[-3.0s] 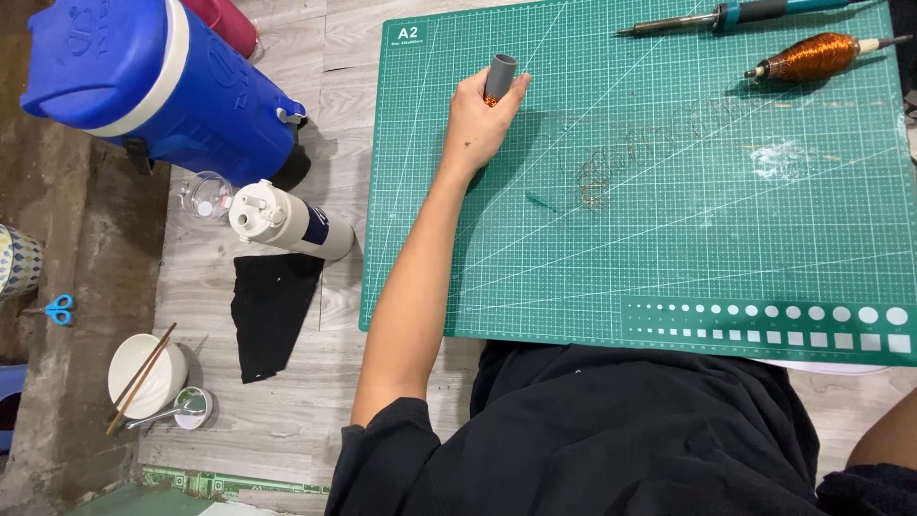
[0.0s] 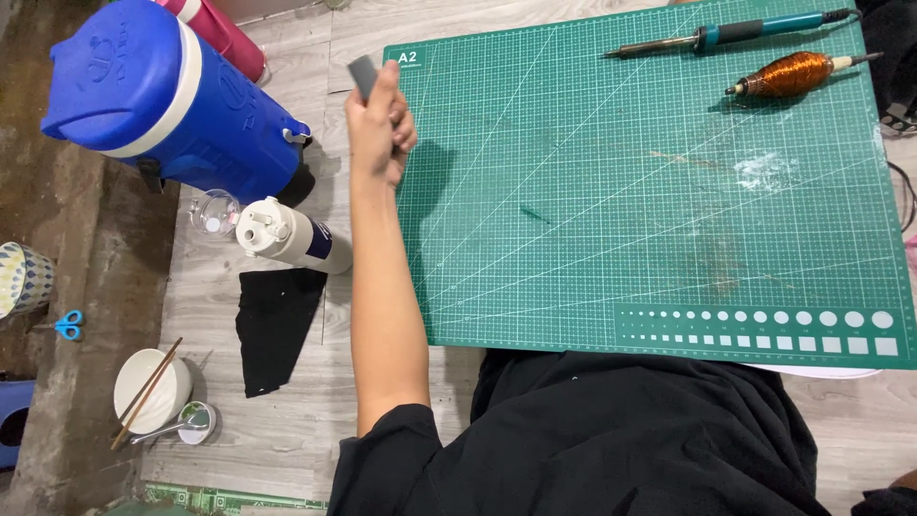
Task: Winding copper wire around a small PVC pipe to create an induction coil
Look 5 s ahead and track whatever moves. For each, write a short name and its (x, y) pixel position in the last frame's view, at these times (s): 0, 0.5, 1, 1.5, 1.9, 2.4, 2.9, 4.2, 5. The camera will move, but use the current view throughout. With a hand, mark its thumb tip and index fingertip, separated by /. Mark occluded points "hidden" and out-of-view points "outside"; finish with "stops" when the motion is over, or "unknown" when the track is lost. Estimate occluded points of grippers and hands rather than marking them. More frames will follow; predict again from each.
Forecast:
gray PVC pipe with copper wire winding: (371, 89) (350, 96) (547, 104) (613, 149) (637, 186) (620, 148) (613, 164) (636, 190) (631, 214)
left hand: (393, 69)/(392, 92) (368, 82)/(371, 104) (607, 106)/(576, 128) (672, 172)/(651, 167) (622, 198)/(642, 172) (628, 158)/(609, 130) (610, 129)/(611, 127) (642, 189)/(628, 165) (634, 210)/(626, 171)

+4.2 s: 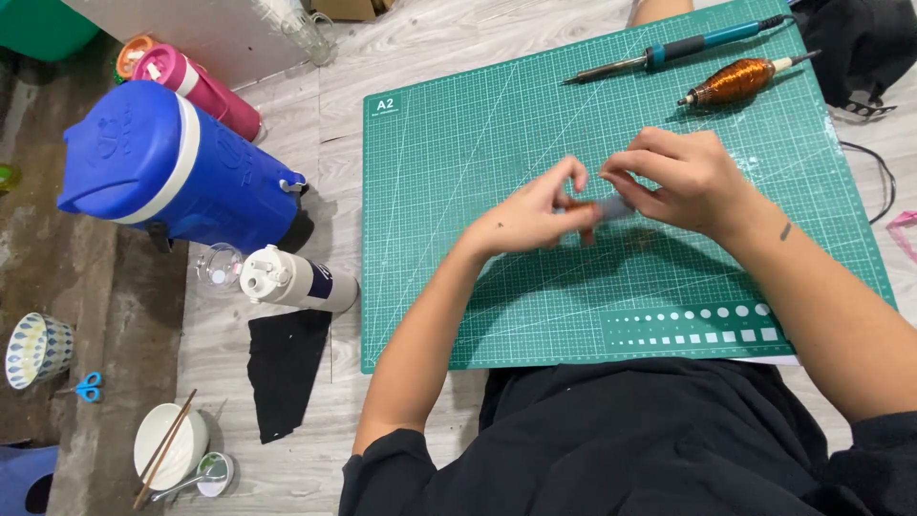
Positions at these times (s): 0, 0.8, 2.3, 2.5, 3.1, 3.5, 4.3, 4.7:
gray PVC pipe with copper wire winding: (590, 209) (586, 232) (570, 173) (570, 166) (589, 203) (588, 218) (578, 186) (594, 216)
left hand: (595, 209)/(580, 188) (588, 228)/(577, 194) (578, 192)/(568, 154) (565, 181)/(556, 138) (582, 203)/(579, 192) (590, 232)/(592, 212) (579, 202)/(579, 173) (596, 231)/(582, 208)
right hand: (611, 164)/(607, 167) (594, 185)/(589, 187) (595, 188)/(593, 190) (596, 186)/(599, 192) (596, 181)/(602, 186) (609, 167)/(610, 171) (603, 172)/(611, 186) (611, 177)/(617, 177)

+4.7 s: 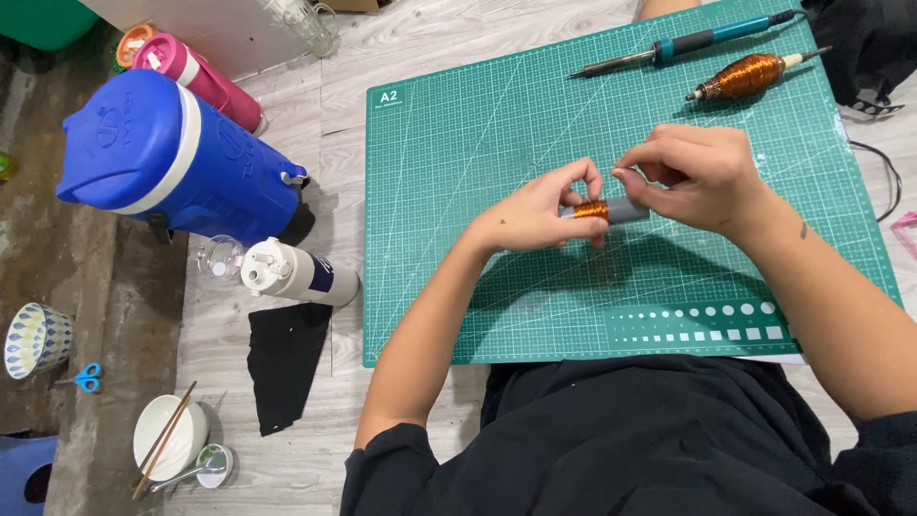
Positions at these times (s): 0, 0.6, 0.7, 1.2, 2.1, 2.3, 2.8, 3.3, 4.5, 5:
gray PVC pipe with copper wire winding: (602, 211) (578, 157) (586, 194) (589, 219) (579, 179) (583, 224) (578, 179) (568, 147) (573, 166) (574, 168)
left hand: (604, 226)/(589, 203) (581, 168)/(567, 154) (587, 200)/(578, 183) (592, 233)/(592, 206) (581, 187)/(578, 167) (587, 226)/(581, 195) (585, 192)/(579, 166) (583, 154)/(568, 137) (583, 187)/(577, 133) (571, 182)/(567, 137)
right hand: (620, 172)/(626, 171) (605, 187)/(607, 195) (600, 196)/(597, 195) (608, 173)/(601, 175) (594, 183)/(599, 188) (598, 184)/(594, 186) (599, 178)/(601, 180) (600, 176)/(595, 177) (600, 178)/(595, 180) (595, 183)/(602, 194)

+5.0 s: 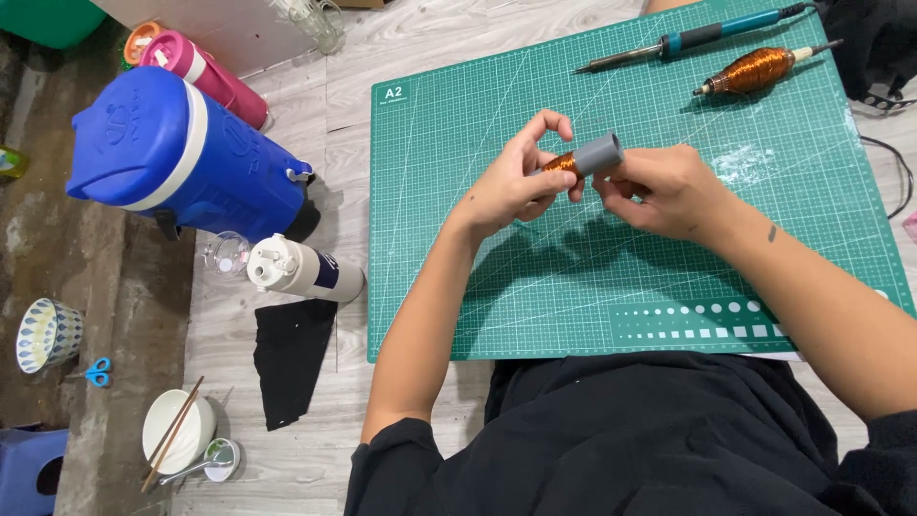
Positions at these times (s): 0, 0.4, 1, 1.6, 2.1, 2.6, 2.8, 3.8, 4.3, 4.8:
gray PVC pipe with copper wire winding: (577, 162) (580, 213) (576, 152) (575, 189) (564, 179) (541, 138) (504, 124) (477, 107) (310, 121) (433, 93)
left hand: (574, 176)/(570, 131) (577, 223)/(581, 187) (580, 174)/(571, 142) (581, 204)/(577, 172) (567, 195)/(562, 171) (565, 143)/(557, 159) (525, 121)/(527, 135) (504, 115)/(501, 110) (319, 105)/(317, 93) (461, 96)/(459, 90)
right hand: (599, 177)/(606, 188) (600, 176)/(593, 175) (601, 178)/(603, 180) (596, 183)/(598, 178) (595, 179)/(601, 177) (587, 180)/(581, 151) (601, 162)/(596, 113) (595, 164)/(614, 148) (640, 143)/(658, 157) (590, 196)/(576, 141)

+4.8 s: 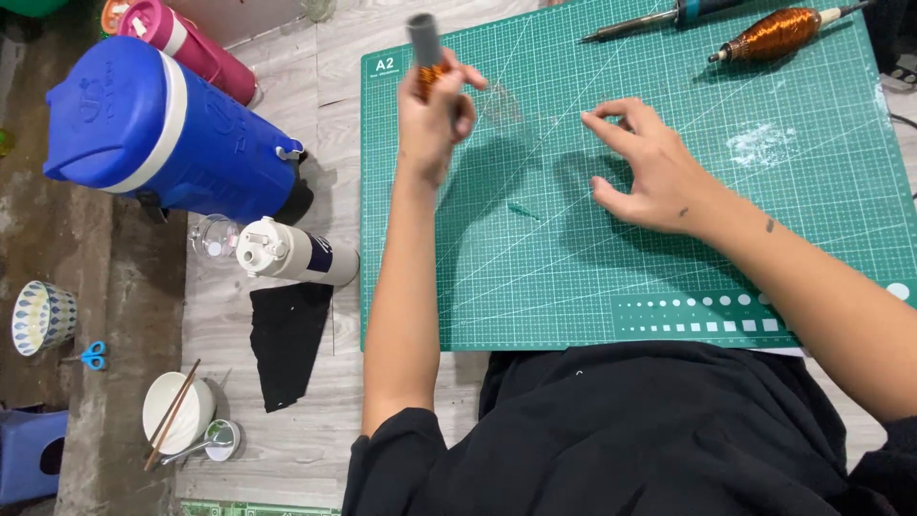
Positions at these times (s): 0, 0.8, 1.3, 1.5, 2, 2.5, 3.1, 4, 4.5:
gray PVC pipe with copper wire winding: (430, 69) (335, 116) (398, 83) (340, 74) (436, 73) (544, 114) (581, 195) (550, 114) (556, 130)
left hand: (460, 72)/(458, 66) (336, 93)/(336, 86) (419, 86)/(417, 77) (361, 58)/(362, 51) (469, 77)/(466, 68) (572, 136)/(572, 130) (581, 204)/(576, 187) (563, 116)/(552, 112) (553, 112)/(571, 124)
right hand: (598, 179)/(584, 119) (715, 55)/(676, 73) (660, 104)/(633, 97) (724, 50)/(681, 38) (603, 157)/(592, 85) (592, 135)/(584, 121) (607, 146)/(601, 141) (600, 131)/(593, 128) (593, 148)/(588, 151)

